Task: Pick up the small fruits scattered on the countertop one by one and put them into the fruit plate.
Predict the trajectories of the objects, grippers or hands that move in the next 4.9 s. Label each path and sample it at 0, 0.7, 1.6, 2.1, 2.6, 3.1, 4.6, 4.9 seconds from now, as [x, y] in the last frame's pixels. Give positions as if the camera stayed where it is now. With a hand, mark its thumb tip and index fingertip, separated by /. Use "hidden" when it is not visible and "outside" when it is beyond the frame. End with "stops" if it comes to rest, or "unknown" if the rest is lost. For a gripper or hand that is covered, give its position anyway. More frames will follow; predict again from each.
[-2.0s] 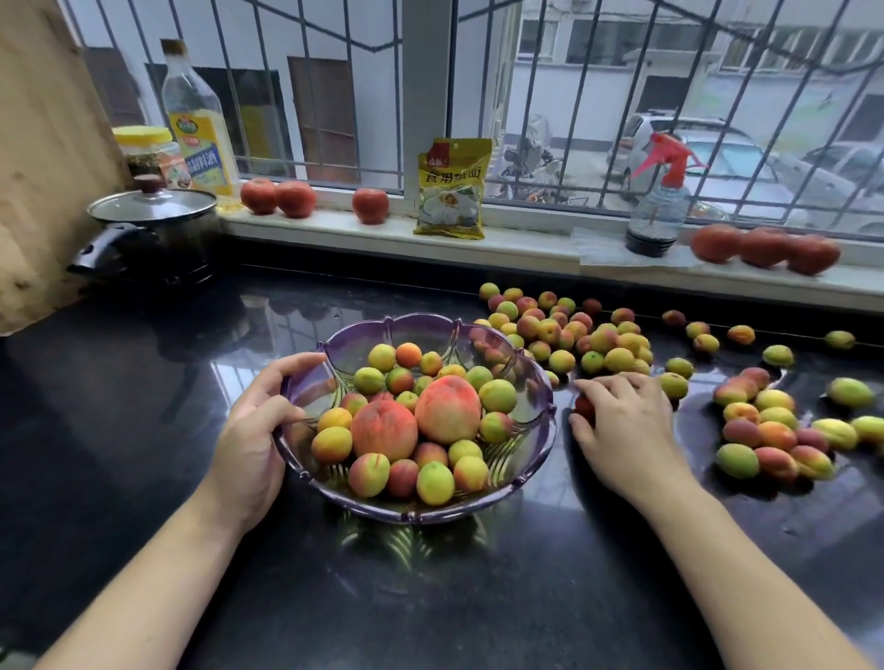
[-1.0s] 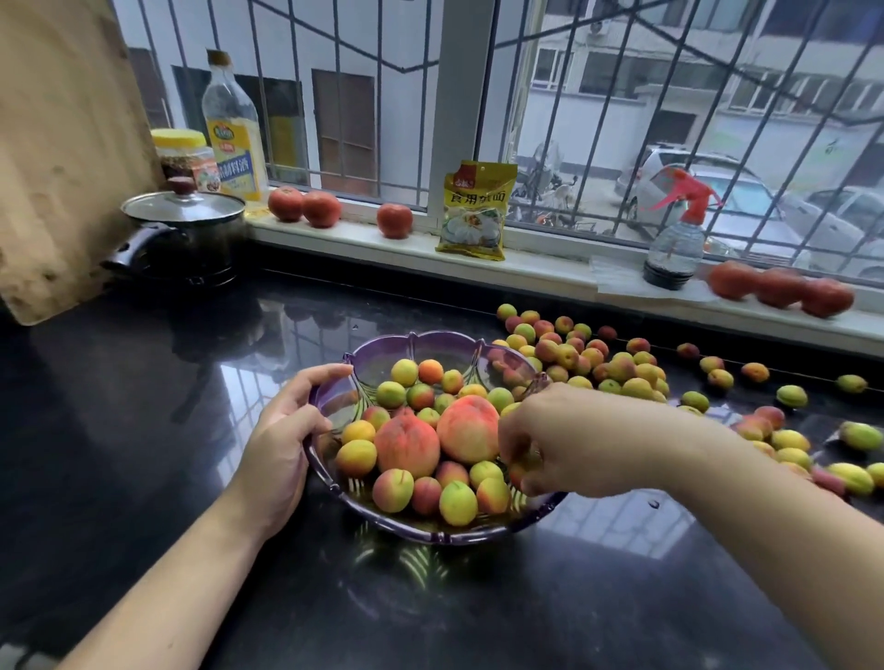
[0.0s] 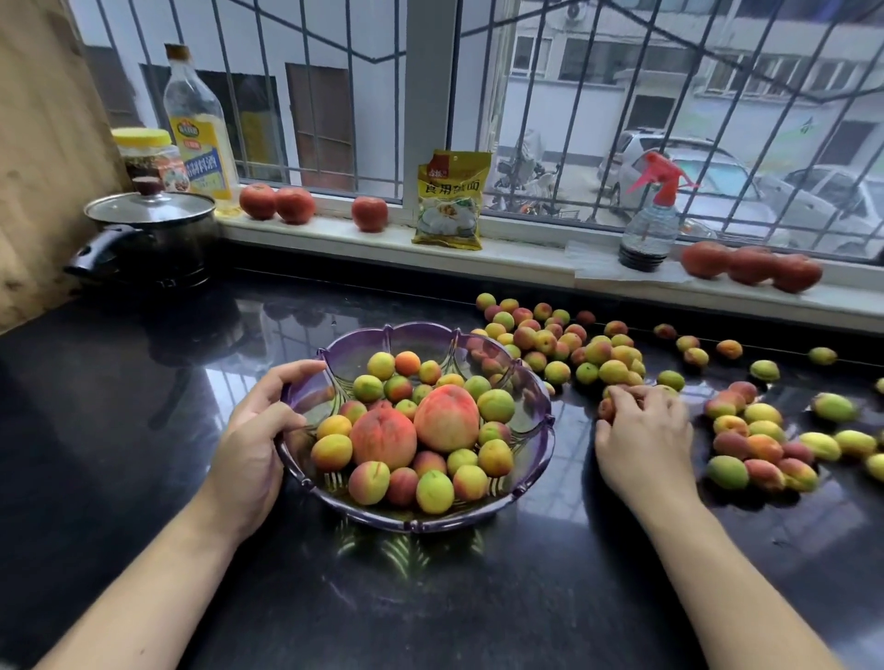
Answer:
yellow apricot: [609, 407] [587, 379] [456, 358] [441, 352] stops
yellow apricot with orange blush: hidden hidden hidden [631, 408] [635, 403] [569, 349] [451, 358] [451, 358]
left hand: [301, 420]/[324, 370] [301, 420]/[325, 371] [303, 421]/[327, 370] [303, 420]/[325, 371] [301, 418]/[323, 369] [301, 420]/[323, 372] [305, 407]/[327, 366] [297, 374]/[305, 337]
right hand: [604, 421]/[615, 398] [575, 383]/[569, 356] [459, 358]/[420, 331] [655, 397]/[641, 379] [632, 405]/[651, 385] [566, 364]/[564, 332] [524, 305]/[505, 300] [556, 330]/[548, 319]

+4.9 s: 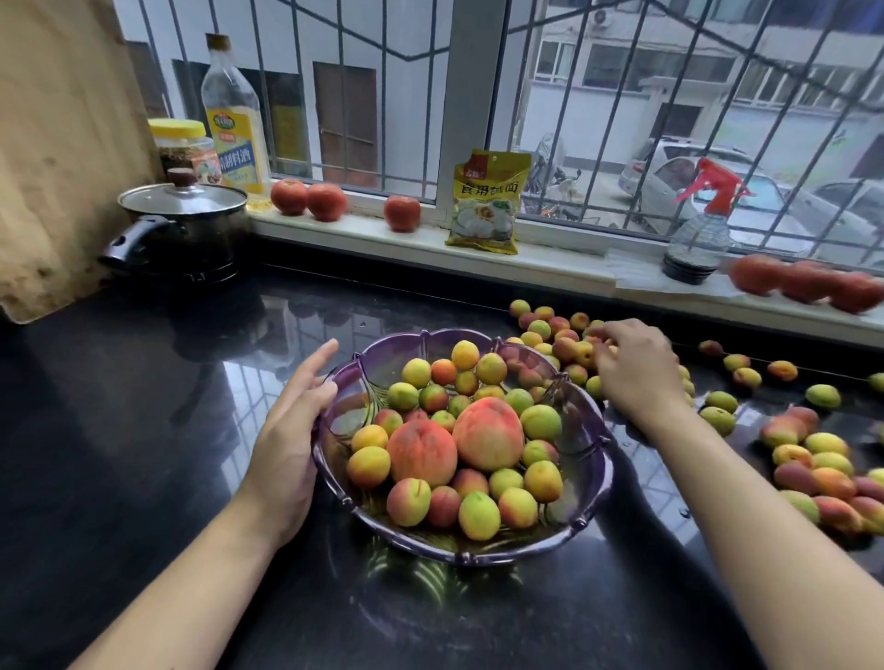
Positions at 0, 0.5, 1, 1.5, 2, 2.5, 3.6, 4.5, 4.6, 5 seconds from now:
orange and red apricot: hidden [576, 322] [460, 337] [370, 398] stops
yellow-green apricot: hidden hidden hidden hidden hidden hidden [578, 366] [391, 356] [392, 359] [390, 369]
left hand: [333, 380]/[343, 341] [336, 386]/[366, 378] [341, 329]/[370, 322] [348, 332]/[384, 324] [350, 339]/[389, 327] [361, 353]/[400, 327] stops
right hand: [601, 344]/[592, 331] [568, 323]/[569, 306] [448, 344]/[437, 315] [362, 403]/[367, 377] [397, 341]/[387, 328] [571, 337]/[570, 336] [588, 361]/[575, 349] [387, 373]/[374, 344] [396, 372]/[371, 345] [406, 367]/[376, 352]

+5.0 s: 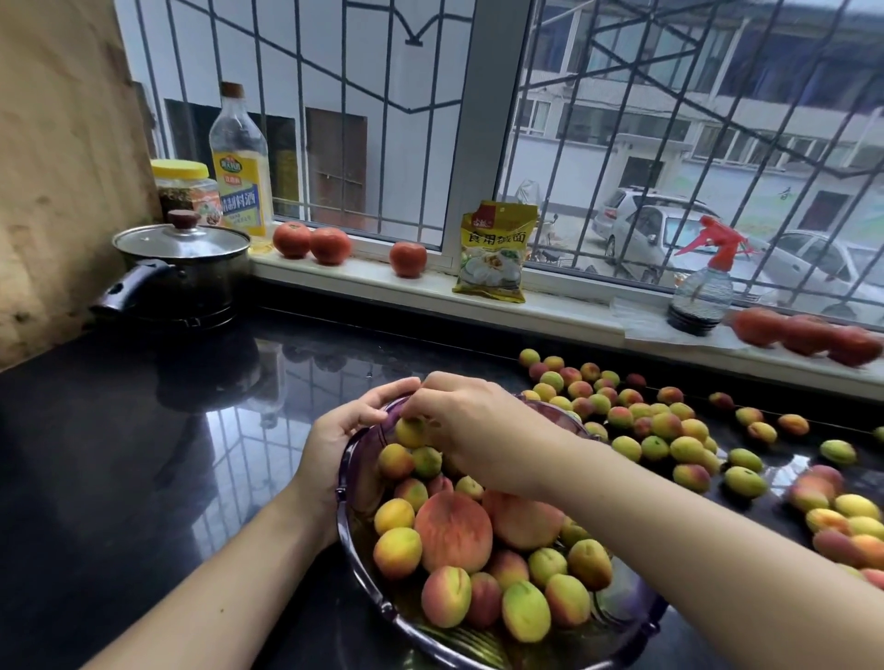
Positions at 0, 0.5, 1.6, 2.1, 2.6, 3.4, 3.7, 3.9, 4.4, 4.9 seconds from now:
dark yellow apricot with red blush: hidden hidden [508, 374] [372, 481] stops
dark red apricot: hidden hidden hidden [539, 372] hidden hidden [536, 326] [521, 367] [458, 460] [445, 474]
right hand: [431, 430]/[397, 414] [611, 409]/[578, 389] [513, 385]/[488, 354] [371, 486]/[368, 461] [441, 398]/[428, 390] [524, 363]/[542, 357] [521, 329]/[520, 314] [500, 385]/[488, 366] [450, 471]/[441, 443] [446, 464]/[433, 455]

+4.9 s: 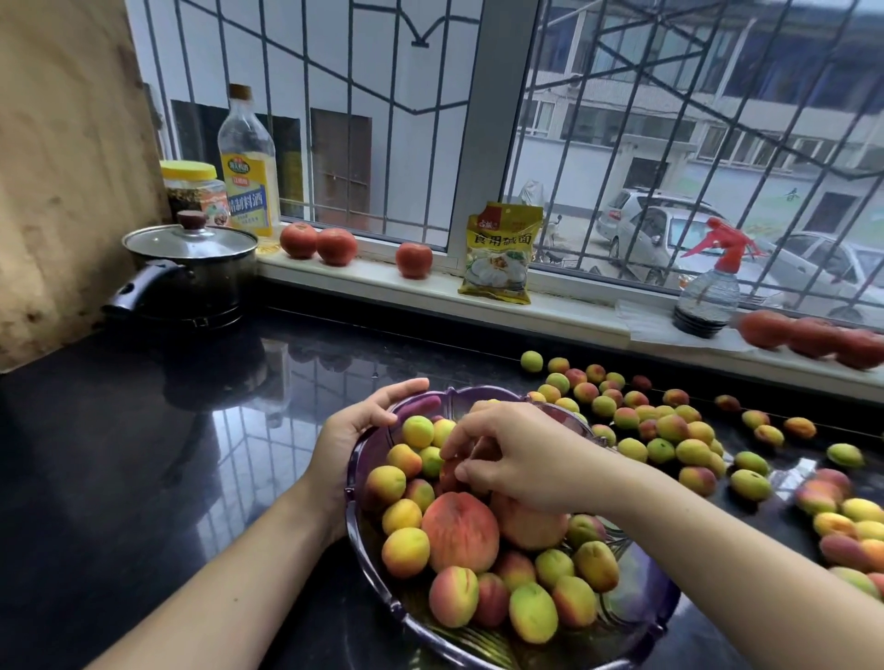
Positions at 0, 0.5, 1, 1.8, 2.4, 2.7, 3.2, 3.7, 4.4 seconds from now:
dark red apricot: [453, 474] [455, 472] [484, 440] [469, 479] stops
yellow apricot with small red patch: [576, 377] [576, 377] [576, 377] hidden hidden [586, 340] [496, 436] [484, 454] [488, 457]
right hand: [454, 464]/[441, 455] [471, 476]/[436, 457] [500, 450]/[451, 438] [534, 370]/[515, 365] [576, 374]/[577, 376] [580, 342]/[582, 328] [492, 451]/[476, 425] [486, 454]/[493, 448] [624, 432]/[615, 433]

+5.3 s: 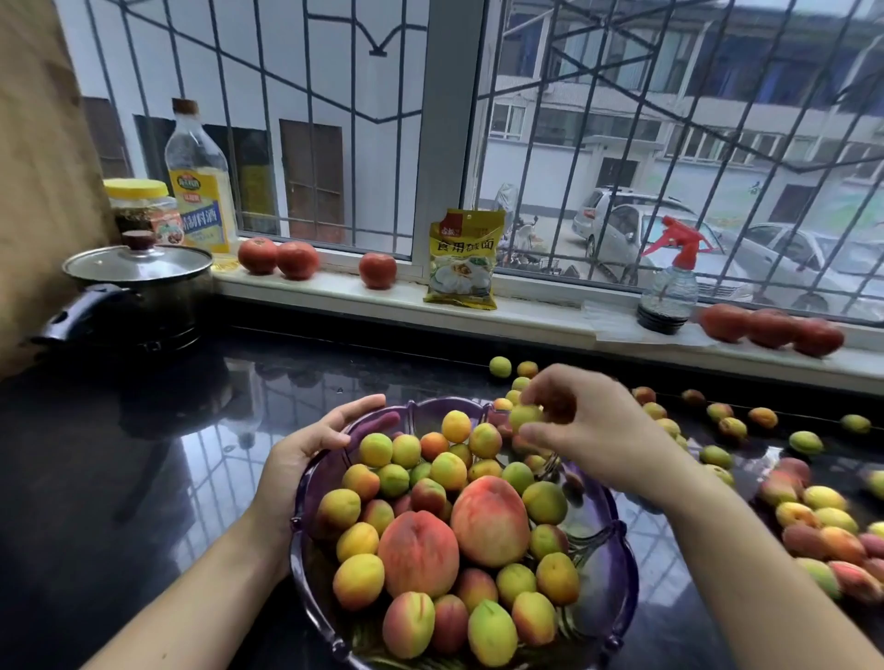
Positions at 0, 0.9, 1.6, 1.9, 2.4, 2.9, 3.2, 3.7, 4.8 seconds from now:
yellow-green apricot: [525, 419] [519, 444] stops
plump yellow apricot: hidden hidden [661, 463] [545, 543] [458, 651] stops
orange-yellow apricot: [583, 516] [583, 516] [583, 516] [583, 516] [583, 516] [583, 516] [629, 536] [641, 474] [508, 661]
right hand: [516, 432]/[519, 405] [614, 419]/[600, 412] [654, 456]/[651, 440] [531, 541]/[514, 525] [449, 654]/[437, 625] [628, 425]/[617, 430] [607, 473]/[591, 493] [622, 481]/[623, 452] [486, 654]/[481, 630]

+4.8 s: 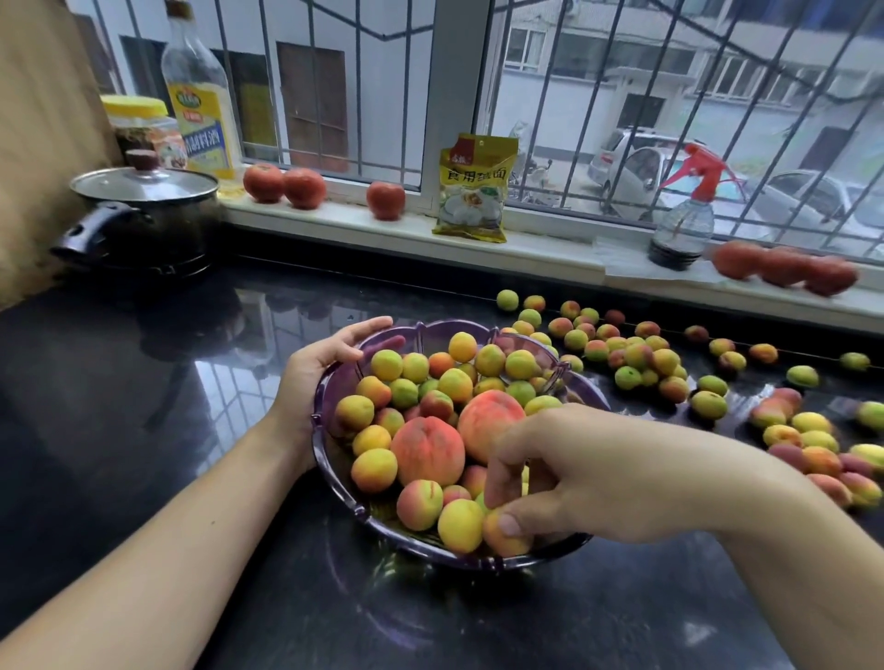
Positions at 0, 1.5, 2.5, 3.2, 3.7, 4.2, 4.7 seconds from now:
purple fruit bowl: [466, 446] [539, 440] stops
orange-yellow apricot: [507, 532] [620, 487] stops
green apricot: [627, 377] hidden [579, 481] [533, 526] stops
half red, half yellow apricot: [673, 390] hidden [740, 500] outside outside [714, 395] [651, 403]
left hand: [359, 355]/[389, 325] [379, 376]/[403, 354] [392, 372]/[395, 361] [380, 381]/[391, 362] [381, 393]/[392, 366] [385, 385]/[401, 363] [374, 385]/[393, 367]
right hand: [487, 522]/[483, 506] [634, 386]/[633, 367] [586, 497]/[552, 462] [662, 475]/[692, 501] outside/[676, 645] [691, 407]/[668, 350] [640, 424]/[605, 384]

